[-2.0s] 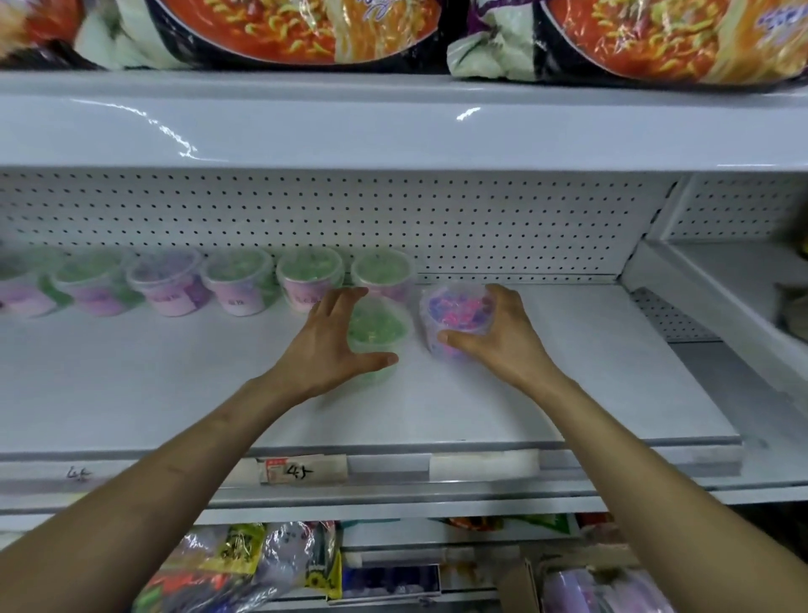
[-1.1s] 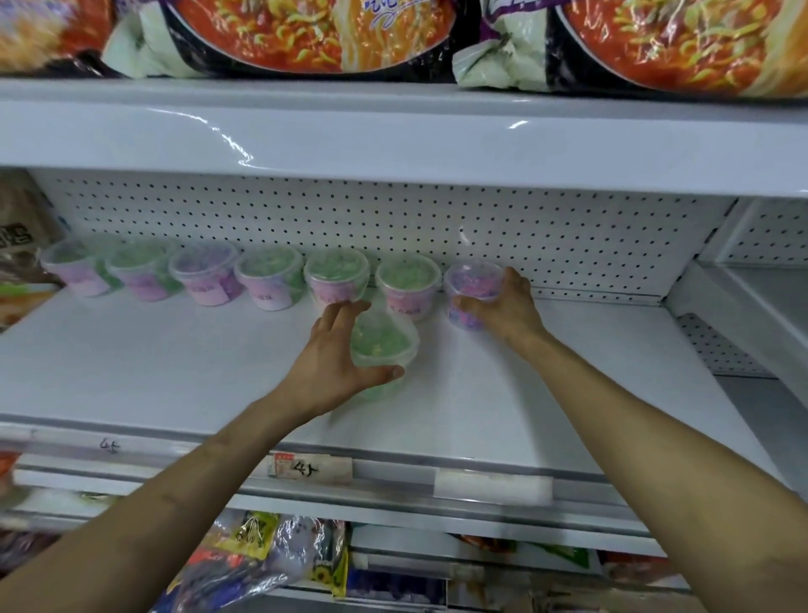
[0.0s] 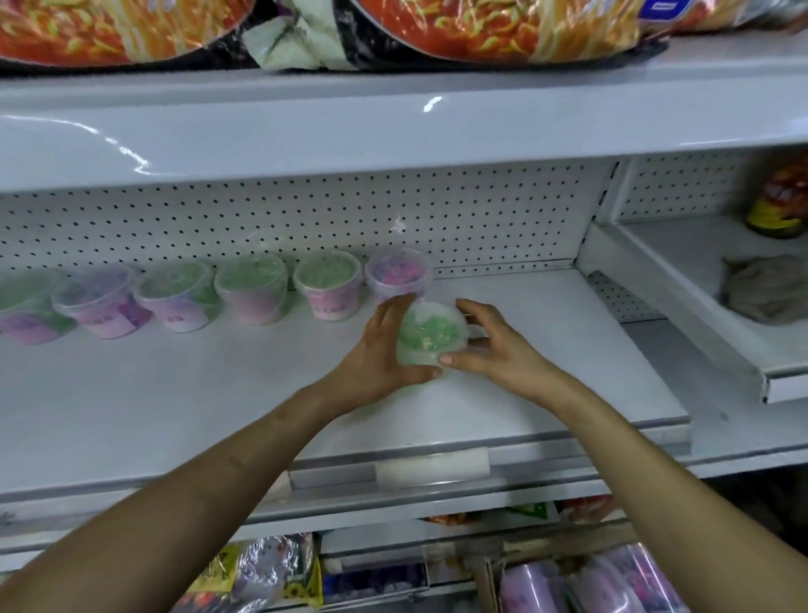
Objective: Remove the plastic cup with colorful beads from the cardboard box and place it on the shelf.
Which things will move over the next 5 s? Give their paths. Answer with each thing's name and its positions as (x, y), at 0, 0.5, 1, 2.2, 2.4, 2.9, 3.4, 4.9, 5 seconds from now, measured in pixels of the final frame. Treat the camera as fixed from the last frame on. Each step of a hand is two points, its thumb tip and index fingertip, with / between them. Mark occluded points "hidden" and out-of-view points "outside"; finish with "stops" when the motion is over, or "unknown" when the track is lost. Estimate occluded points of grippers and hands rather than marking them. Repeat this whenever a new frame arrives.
clear cup of green beads: (432, 336) (458, 322) (469, 286) (473, 274) (462, 280) stops
left hand: (441, 371)/(413, 295) (386, 320)/(397, 279) (384, 301)/(392, 282) (409, 300)/(406, 273) (432, 301)/(428, 269) (549, 429)/(572, 368) outside/(661, 609) outside outside
right hand: (442, 358)/(454, 305) (459, 346)/(474, 293) (460, 303)/(479, 272) (476, 296)/(501, 257) (493, 310)/(527, 263) (573, 449)/(639, 398) outside outside outside

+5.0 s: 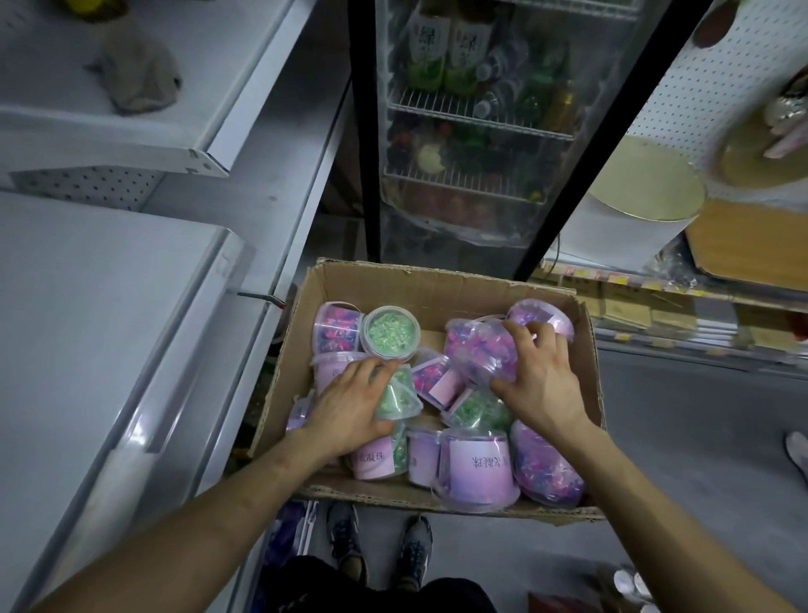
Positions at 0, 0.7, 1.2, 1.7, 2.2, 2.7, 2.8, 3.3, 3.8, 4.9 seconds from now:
cup of green beads with pink label: (395, 393) (376, 379) (391, 382) (403, 382) (384, 358) (218, 326) (140, 349) outside outside outside
labelled cup of pink and blue beads: (482, 350) (464, 354) (465, 351) (465, 344) (461, 332) (355, 285) (312, 290) (26, 451) (14, 356) outside
left hand: (398, 421)/(395, 356) (367, 361)/(356, 328) (383, 423)/(395, 355) (407, 422)/(405, 349) (403, 397)/(370, 319) (267, 353)/(171, 254) (202, 368)/(91, 264) outside outside outside
right hand: (493, 380)/(508, 326) (475, 360)/(492, 326) (472, 396)/(470, 312) (463, 387)/(469, 308) (451, 370)/(478, 295) (356, 328)/(367, 224) (319, 334)/(320, 220) (42, 455)/(55, 299) (30, 387)/(30, 254) outside

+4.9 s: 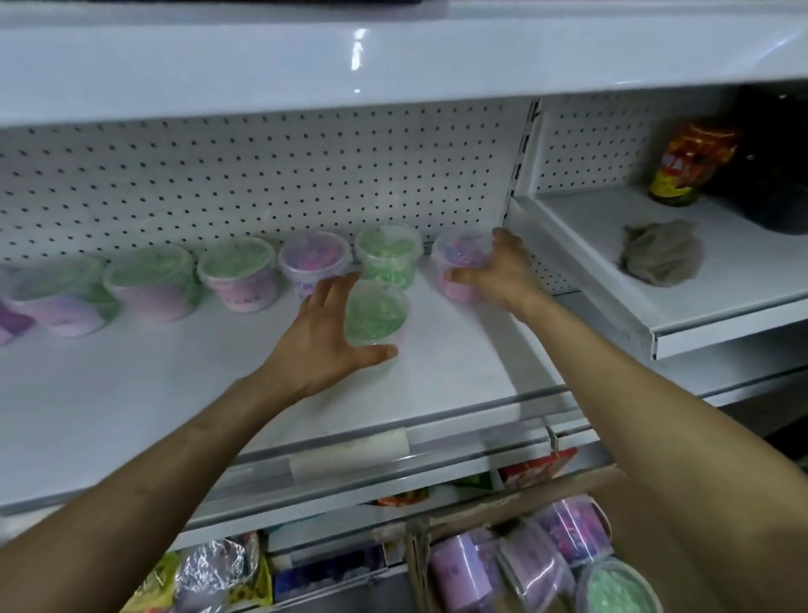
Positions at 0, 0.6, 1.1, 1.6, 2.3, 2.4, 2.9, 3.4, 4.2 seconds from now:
cup of green beads with pink label: (376, 319) (366, 310) (391, 322) (402, 325) (434, 313) (445, 309) (476, 289) (479, 287) (481, 293)
labelled cup of pink and blue beads: (462, 263) (452, 244) (461, 239) stops
left hand: (396, 351)/(361, 275) (386, 338)/(350, 261) (407, 350)/(377, 278) (403, 352)/(380, 281) (427, 338)/(408, 278) (432, 335)/(415, 278) (404, 279)/(399, 247) (401, 273)/(400, 248) (526, 352)/(534, 302)
right hand: (443, 276)/(489, 237) (437, 255)/(473, 226) (460, 262)/(497, 224) (429, 352)/(431, 289) (442, 340)/(451, 282) (452, 335)/(463, 280) (470, 312)/(493, 275) (472, 310)/(497, 273) (542, 382)/(588, 335)

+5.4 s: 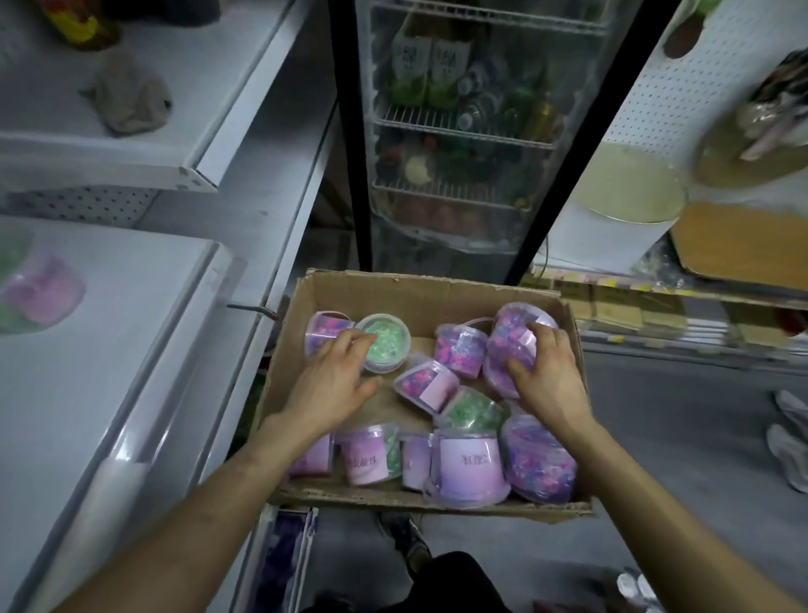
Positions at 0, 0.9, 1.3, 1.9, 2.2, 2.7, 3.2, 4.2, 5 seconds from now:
labelled cup of pink and blue beads: (521, 331) (500, 328) (433, 339) (393, 352) (373, 355) (355, 369) (332, 364) (346, 352) (339, 350)
pink and blue bead cup with handle: (460, 349) (460, 349) (460, 349) (460, 349) (460, 349) (460, 349) (453, 343) (447, 335) (449, 334)
left hand: (376, 381)/(371, 335) (390, 366)/(383, 331) (442, 331)/(397, 293) (409, 342)/(365, 310) (400, 358)/(350, 317) (380, 382)/(337, 327) (356, 376)/(310, 328) (371, 364)/(320, 318) (366, 363)/(314, 314)
right hand: (511, 366)/(532, 333) (498, 350)/(519, 307) (449, 372)/(455, 311) (416, 388)/(414, 328) (423, 390)/(424, 335) (446, 392)/(446, 356) (456, 356)/(476, 339) (435, 334)/(470, 326) (431, 345)/(470, 312)

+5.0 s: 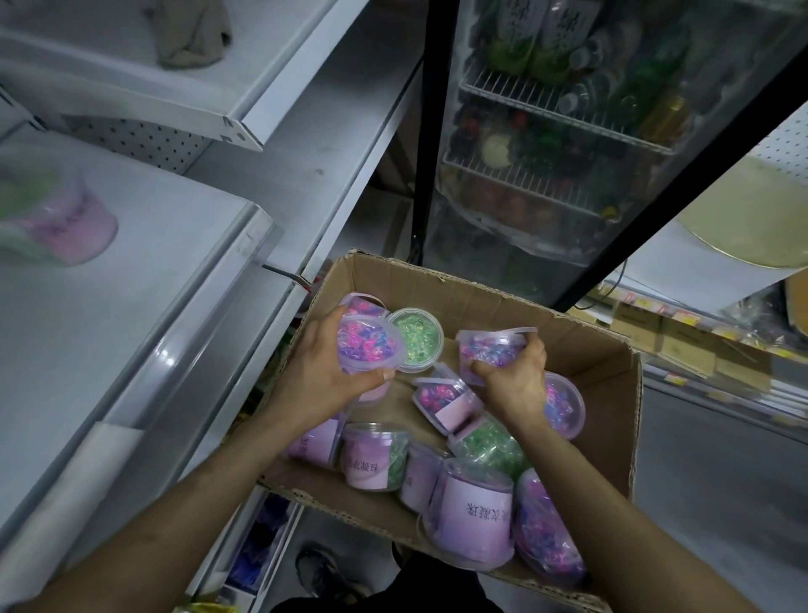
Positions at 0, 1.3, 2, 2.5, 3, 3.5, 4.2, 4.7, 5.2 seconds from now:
labelled cup of pink and blue beads: (367, 353) outside outside outside outside outside outside outside outside
pink and blue bead cup with handle: (492, 355) (52, 284) outside outside outside outside outside stops
left hand: (392, 376)/(351, 304) outside outside outside outside outside outside outside outside
right hand: (469, 362)/(523, 335) (72, 358)/(50, 227) outside outside outside outside outside outside outside

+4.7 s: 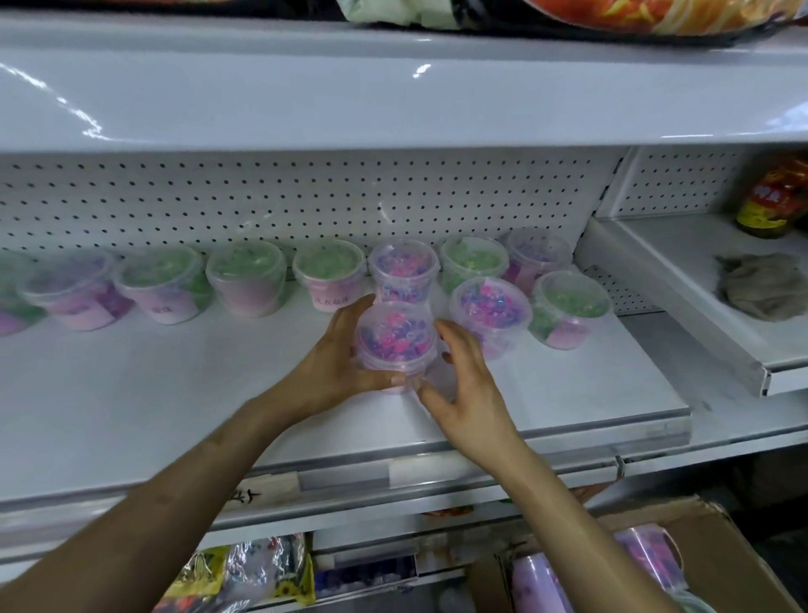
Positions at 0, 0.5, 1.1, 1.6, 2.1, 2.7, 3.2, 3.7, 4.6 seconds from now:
labelled cup of pink and blue beads: (398, 343) (404, 335) (414, 326) (417, 324) (420, 323) (418, 318) (418, 318) hidden hidden
left hand: (406, 379)/(383, 297) (398, 358)/(374, 304) (416, 348)/(388, 297) (424, 347)/(392, 293) (429, 344)/(396, 291) (547, 384)/(536, 322) (660, 612)/(688, 551) outside/(623, 571) outside/(607, 559)
right hand: (417, 379)/(437, 324) (413, 366)/(439, 318) (427, 351)/(439, 327) (494, 340)/(519, 313) (496, 332)/(509, 314) (601, 414)/(629, 387) outside outside outside

